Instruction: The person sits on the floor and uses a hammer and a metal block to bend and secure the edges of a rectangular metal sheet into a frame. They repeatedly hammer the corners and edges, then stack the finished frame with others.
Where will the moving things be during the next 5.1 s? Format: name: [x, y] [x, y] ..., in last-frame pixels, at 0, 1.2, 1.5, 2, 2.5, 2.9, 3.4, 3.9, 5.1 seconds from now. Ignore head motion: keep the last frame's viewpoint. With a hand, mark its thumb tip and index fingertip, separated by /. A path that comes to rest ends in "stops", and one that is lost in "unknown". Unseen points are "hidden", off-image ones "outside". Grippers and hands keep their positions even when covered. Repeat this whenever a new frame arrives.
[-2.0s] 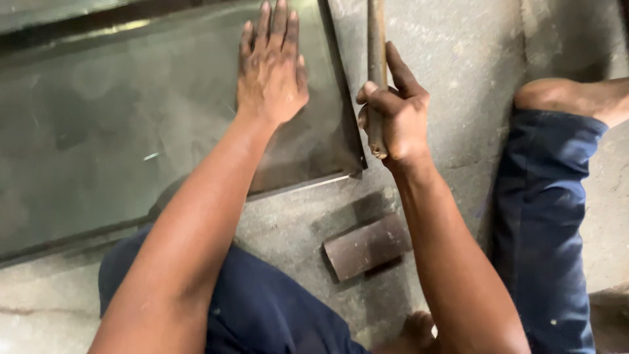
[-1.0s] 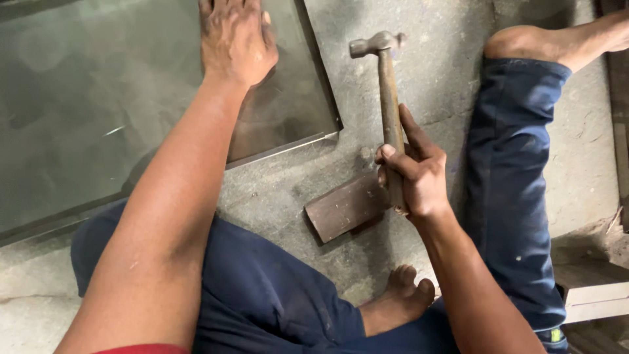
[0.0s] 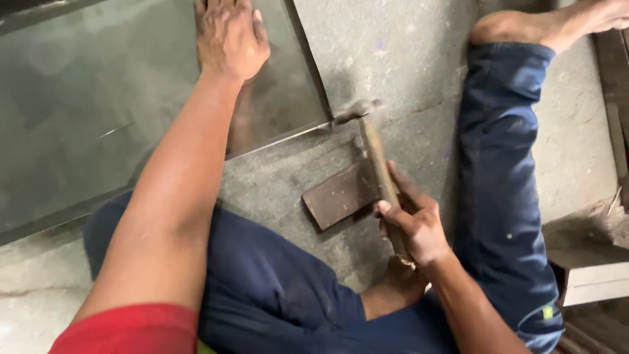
rectangular sheet metal tray: [113, 98] [113, 98] [113, 98] [78, 99] [62, 106] outside [74, 218] [115, 184] [58, 199]
ball-peen hammer with wooden handle: [381, 177] [444, 206] [437, 205] [436, 199] [432, 198] [418, 241] [329, 344] [386, 338] outside
rusty rectangular metal block: [341, 195] [287, 173] [294, 128] [305, 113] [305, 95] [255, 23] [336, 166] [338, 170] [332, 335]
right hand: [384, 205]/[392, 165] [440, 223]/[450, 189] [434, 217]/[445, 186] [429, 215]/[440, 184] [424, 215]/[436, 182] [413, 256]/[398, 235] [334, 343]/[318, 325] outside outside

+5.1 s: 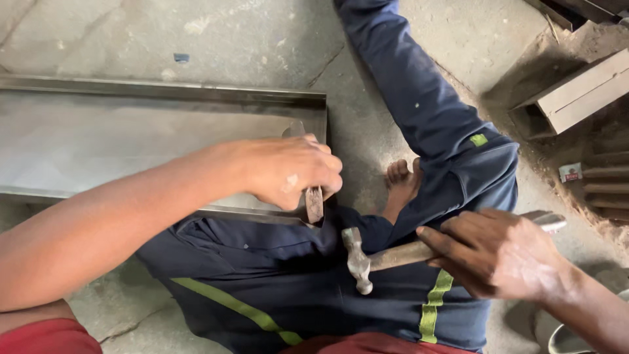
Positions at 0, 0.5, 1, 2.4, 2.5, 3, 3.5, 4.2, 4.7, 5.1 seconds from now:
rectangular sheet metal tray: [118, 143] [141, 118] [138, 117] [147, 113] [154, 113] [152, 109] [149, 110] [139, 120] [139, 120] [118, 120]
ball-peen hammer with wooden handle: [437, 246] [391, 270] [393, 260] [379, 256] [373, 279] [368, 270] [387, 259] [412, 226] [415, 198] [413, 194]
rusty rectangular metal block: [309, 182] [324, 169] [319, 161] [313, 166] [318, 168] [321, 167] [314, 166] outside [103, 309] [95, 307]
left hand: [289, 191]/[311, 198] [332, 210]/[317, 206] [321, 199]/[312, 195] [315, 201]/[306, 196] [318, 198]/[311, 196] [317, 200]/[308, 197] [317, 200]/[308, 196] [17, 211]/outside [89, 301]/[81, 316] [119, 184]/[120, 170]
right hand: [435, 267]/[427, 233] [394, 292]/[381, 254] [394, 284]/[381, 244] [378, 284]/[372, 248] [374, 287]/[368, 249] [367, 285]/[361, 249] [382, 284]/[376, 247] [404, 242]/[405, 230] [414, 216]/[410, 208] [415, 214]/[410, 206]

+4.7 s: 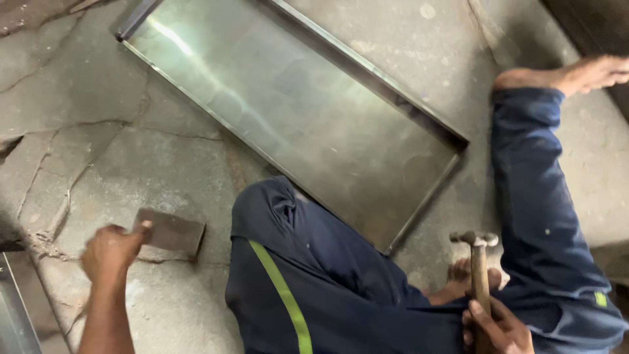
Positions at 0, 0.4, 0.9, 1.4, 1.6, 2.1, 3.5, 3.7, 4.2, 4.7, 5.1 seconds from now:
rectangular sheet metal tray: [295, 113] [282, 95] [276, 61] [291, 85] [305, 76] [292, 76] [327, 70] stops
ball-peen hammer with wooden handle: [480, 290] [475, 285] [475, 279] [478, 270] [479, 264] [472, 269] [394, 13] [384, 19] [403, 13] [408, 7] [443, 16]
rusty rectangular metal block: [170, 234] [174, 230] [178, 224] stops
left hand: [150, 220]/[133, 229] [232, 140]/[239, 129] [309, 117]/[281, 109] [343, 118]/[333, 119] [356, 113]/[346, 117] [359, 83]/[343, 82] [356, 76]/[358, 29] [356, 73]/[351, 38] [358, 56]/[367, 11] [358, 63]/[366, 8] [364, 68]/[369, 12]
right hand: [474, 305]/[468, 296] [472, 305]/[465, 295] [470, 298]/[465, 291] [472, 286]/[471, 273] [469, 281]/[476, 259] [466, 280]/[475, 257] [386, 29]/[400, 6] [382, 29]/[390, 7] [391, 36]/[405, 17] [398, 33]/[413, 14] [419, 51]/[439, 27]

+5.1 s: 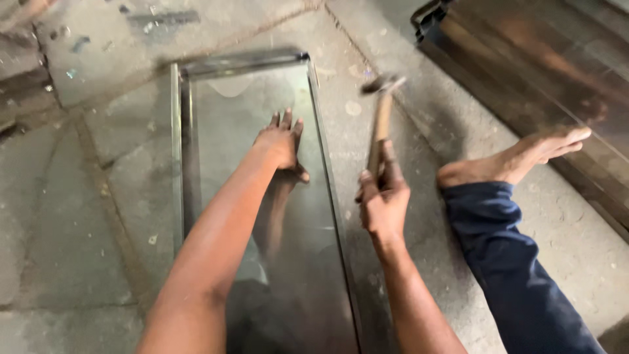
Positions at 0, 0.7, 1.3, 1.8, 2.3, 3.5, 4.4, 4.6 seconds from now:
ball-peen hammer with wooden handle: [378, 138] [395, 217] [390, 281] [464, 291] [416, 328] outside outside outside
left hand: [301, 180]/[296, 116] [306, 235]/[298, 166] [324, 257]/[314, 188] [325, 264]/[309, 197] [333, 269]/[316, 197] [356, 316]/[339, 245] [355, 337]/[338, 265] [356, 338]/[340, 263]
right hand: [359, 178]/[376, 148] [370, 245]/[387, 211] [386, 279]/[402, 245] [413, 311]/[433, 271] [406, 325]/[420, 285] outside outside outside/[412, 320]

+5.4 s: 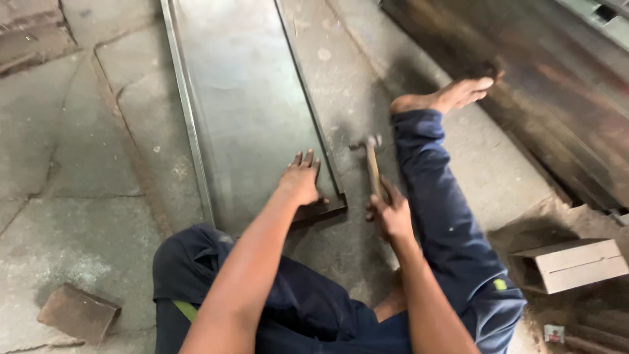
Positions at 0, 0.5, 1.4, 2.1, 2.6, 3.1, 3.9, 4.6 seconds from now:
rectangular sheet metal tray: [251, 98] [249, 133] [188, 269] [132, 211] [125, 168] [104, 189] [79, 153] [155, 162]
ball-peen hammer with wooden handle: [374, 179] [381, 226] stops
left hand: [325, 200]/[316, 158] [217, 197]/[198, 191] [362, 206]/[313, 169] [270, 126]/[255, 107] [207, 133]/[145, 82] [96, 138]/[59, 110] [138, 139]/[81, 94] [182, 136]/[125, 94]
right hand: [374, 197]/[381, 179] [345, 234]/[353, 220] [385, 243]/[393, 246] [293, 142]/[296, 107] [301, 106]/[325, 60] [318, 111]/[333, 71] [278, 101]/[288, 74] [295, 66]/[317, 47]

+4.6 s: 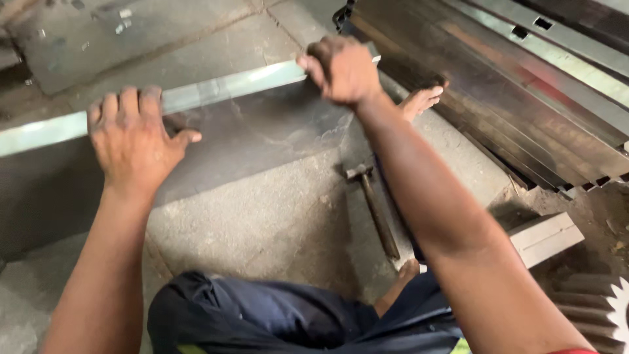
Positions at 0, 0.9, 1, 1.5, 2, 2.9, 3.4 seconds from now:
left hand: [199, 136]/[152, 101] [114, 89]/[83, 119] [55, 102]/[18, 132] outside outside [226, 147]/[168, 108] [199, 147]/[149, 105]
right hand: [293, 68]/[308, 54] [320, 105]/[340, 67] [326, 112]/[344, 80] [331, 108]/[345, 80] [336, 118]/[358, 82] [320, 121]/[334, 69] [302, 122]/[323, 72]

